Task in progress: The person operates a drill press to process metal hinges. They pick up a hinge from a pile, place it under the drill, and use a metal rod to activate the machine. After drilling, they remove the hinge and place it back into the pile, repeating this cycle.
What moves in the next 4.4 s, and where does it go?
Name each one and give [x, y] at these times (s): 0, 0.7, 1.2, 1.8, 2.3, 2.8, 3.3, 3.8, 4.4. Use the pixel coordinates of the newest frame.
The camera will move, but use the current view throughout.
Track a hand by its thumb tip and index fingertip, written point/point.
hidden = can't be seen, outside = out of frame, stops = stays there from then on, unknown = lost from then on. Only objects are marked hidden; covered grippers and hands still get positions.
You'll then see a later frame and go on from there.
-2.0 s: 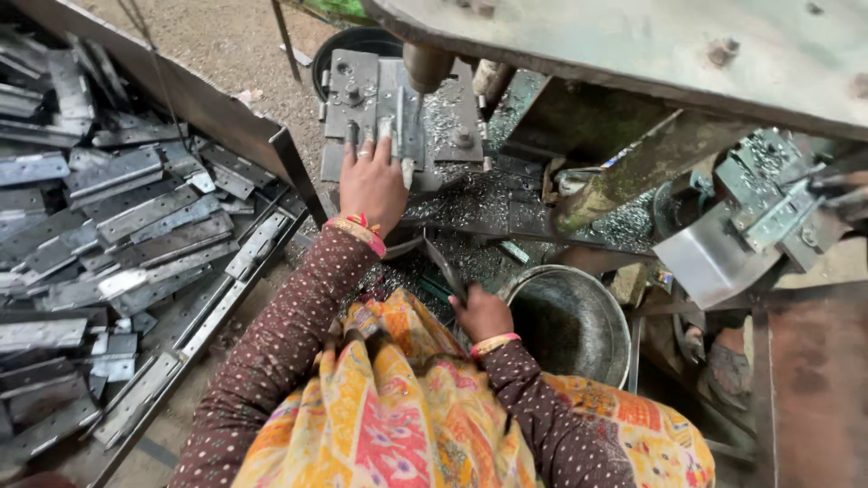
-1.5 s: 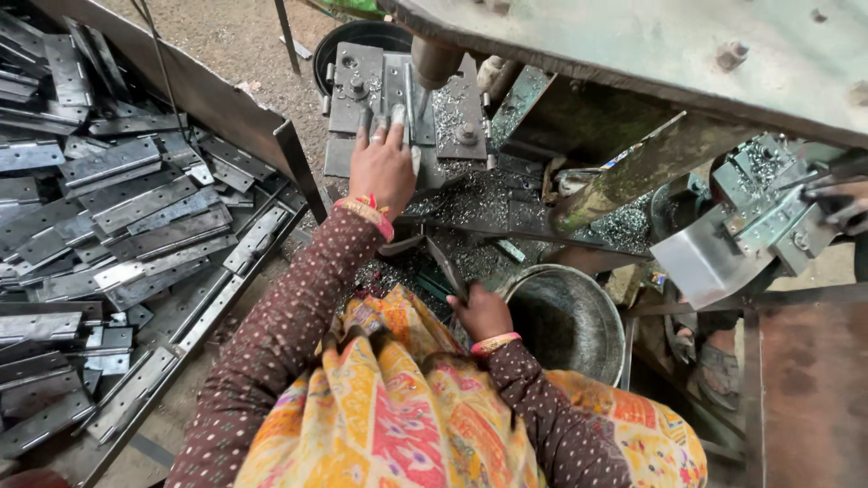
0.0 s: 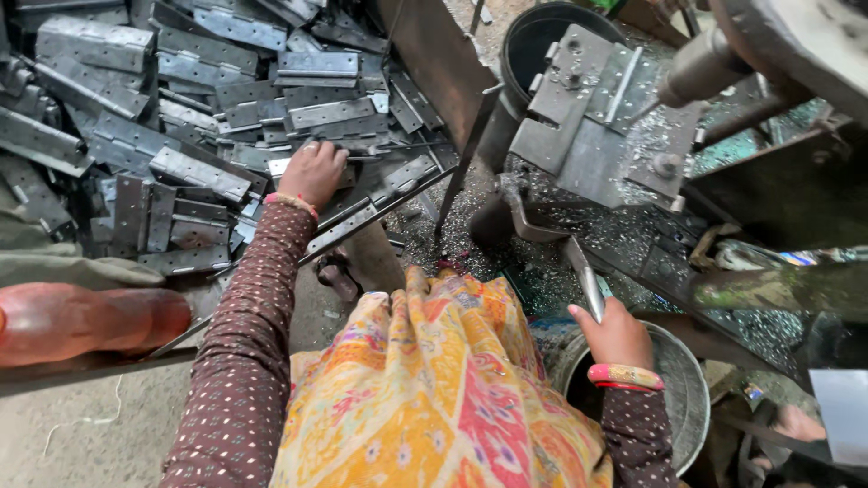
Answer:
bent metal drill lever: [575, 255] [576, 263] [574, 266] [575, 261] [576, 260] [576, 260] [582, 268] [603, 273] [598, 275]
steel hinge: [320, 165] [594, 157] [617, 156] [622, 119] [622, 112] [625, 96] [624, 101] [619, 209] [586, 169]
left hand: [337, 166]/[339, 157] [565, 189]/[559, 162] [583, 191]/[576, 172] [583, 164]/[573, 152] [586, 161]/[577, 154] [593, 148]/[579, 144] [583, 161]/[570, 159] [600, 214]/[610, 194] [564, 205]/[565, 169]
right hand: [574, 308]/[600, 317] [569, 310]/[598, 316] [563, 312]/[586, 318] [565, 304]/[588, 311] [562, 303]/[588, 312] [564, 301]/[594, 308] [576, 294]/[603, 306] [639, 278]/[667, 277] [617, 281]/[652, 280]

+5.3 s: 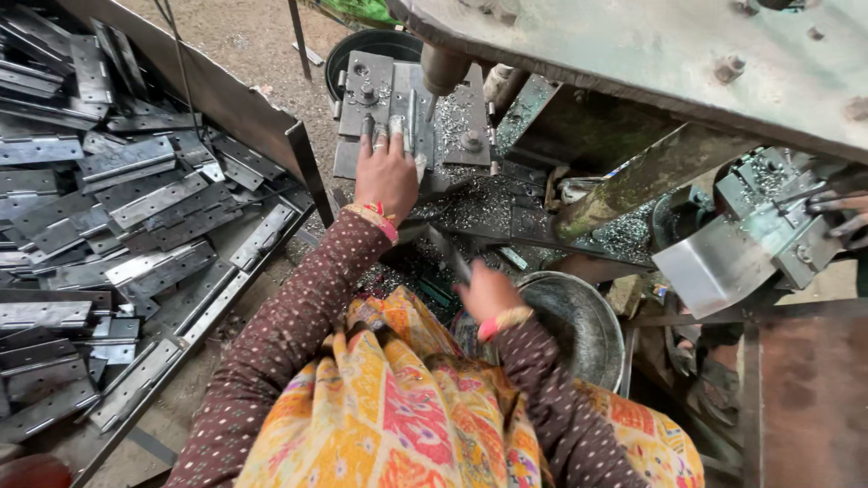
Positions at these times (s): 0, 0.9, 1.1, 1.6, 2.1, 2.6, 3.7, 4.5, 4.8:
steel hinge: [411, 126] [415, 110] [419, 93] [413, 93] [413, 93] [413, 93] [413, 93] hidden hidden
steel hinge: [160, 201] [160, 201] [160, 201] [160, 201] [150, 196] [231, 150] [413, 148] [415, 112] [412, 108]
left hand: [407, 168]/[400, 162] [406, 166]/[403, 161] [408, 149]/[402, 149] [283, 218]/[275, 196] [134, 201]/[140, 187] [188, 144]/[173, 122] [406, 191]/[401, 181] [410, 170]/[407, 161] [401, 168]/[398, 170]
right hand: [454, 289]/[476, 281] [451, 289]/[476, 283] [456, 293]/[477, 289] [459, 294]/[485, 289] [459, 294]/[486, 291] [459, 300]/[485, 296] [454, 293]/[480, 289] [450, 303]/[475, 299] [454, 296]/[481, 291]

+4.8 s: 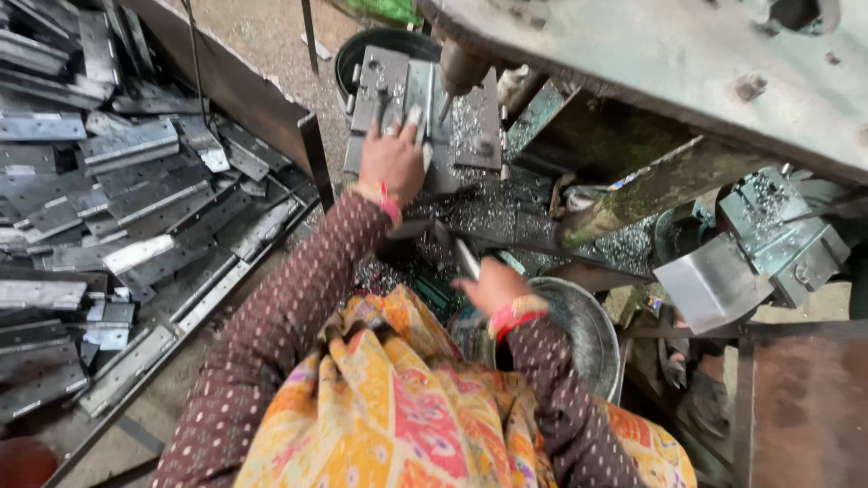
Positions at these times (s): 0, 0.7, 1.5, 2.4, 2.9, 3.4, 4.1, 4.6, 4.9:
bent metal drill lever: [457, 248] [462, 248] [463, 250] [452, 255] [450, 261] [446, 263] [456, 257] [461, 252] [464, 260]
steel hinge: [427, 102] [427, 117] [414, 160] [424, 141] [421, 131] [423, 109] [431, 96] stops
steel hinge: [213, 217] [213, 217] [213, 217] [213, 217] [213, 217] [213, 217] [213, 217] [215, 226] [303, 117]
left hand: [413, 161]/[409, 163] [420, 174]/[414, 168] [424, 175]/[411, 151] [414, 186]/[410, 172] [417, 183]/[410, 177] [413, 176]/[410, 169] [340, 177]/[332, 161] [207, 221]/[207, 211] [309, 159]/[298, 141]
right hand: [458, 292]/[485, 289] [464, 267]/[491, 268] [488, 243]/[517, 233] [457, 298]/[481, 287] [455, 295]/[477, 288] [450, 300]/[473, 294] [463, 297]/[487, 294] stops

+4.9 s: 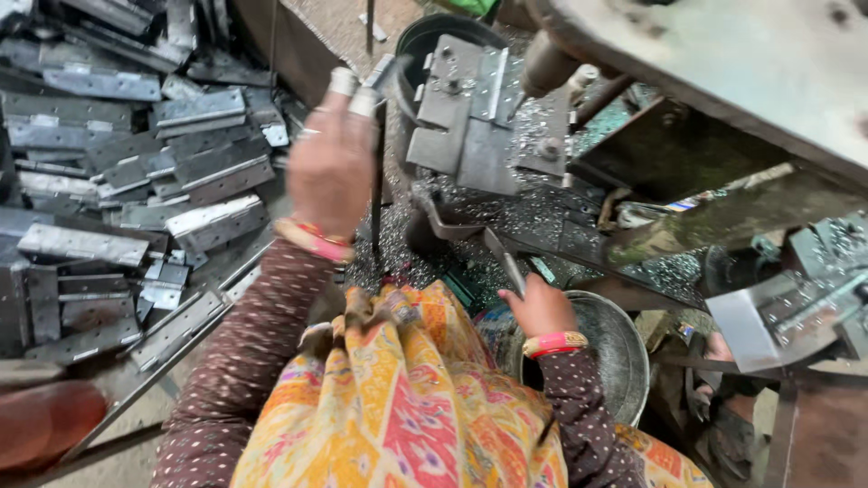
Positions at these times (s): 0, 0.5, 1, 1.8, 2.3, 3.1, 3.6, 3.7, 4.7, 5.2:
steel hinge: [366, 92] [483, 161] [486, 143] [491, 106] [489, 89] [494, 191] [460, 133] [464, 136] [484, 121] [488, 103]
left hand: [367, 135]/[359, 116] [488, 206]/[471, 181] [470, 187]/[467, 174] [477, 158]/[470, 155] [473, 140]/[466, 142] [477, 220]/[483, 200] [481, 166]/[480, 139] [472, 167]/[453, 135] [472, 164]/[467, 153] [474, 158]/[465, 157]
right hand: [501, 292]/[527, 291] [499, 285]/[527, 279] [489, 299]/[512, 299] [494, 290]/[519, 288] [495, 287]/[522, 287] [544, 251]/[561, 246] [538, 251]/[556, 246] [535, 253]/[555, 248] [490, 296]/[512, 292] [488, 289]/[514, 287]

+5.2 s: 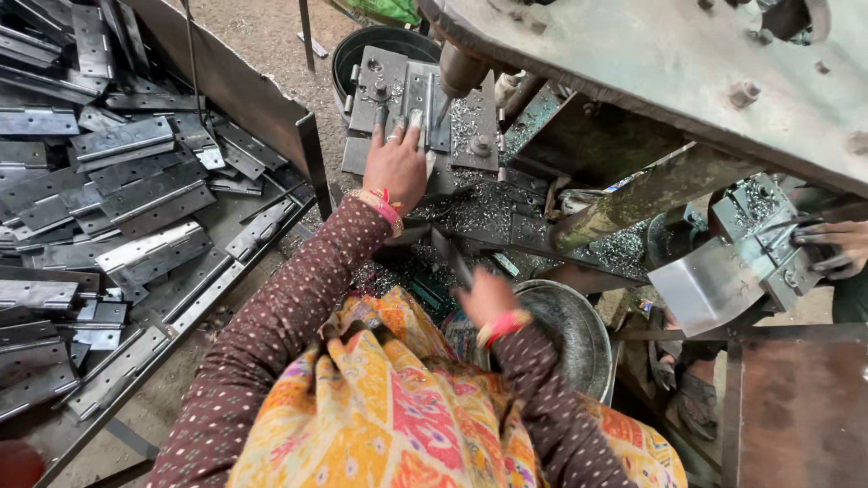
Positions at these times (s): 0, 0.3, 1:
steel hinge: [426, 110] [418, 112] [412, 92]
left hand: [420, 164]/[413, 164] [410, 170]/[407, 165] [322, 214]/[323, 192]

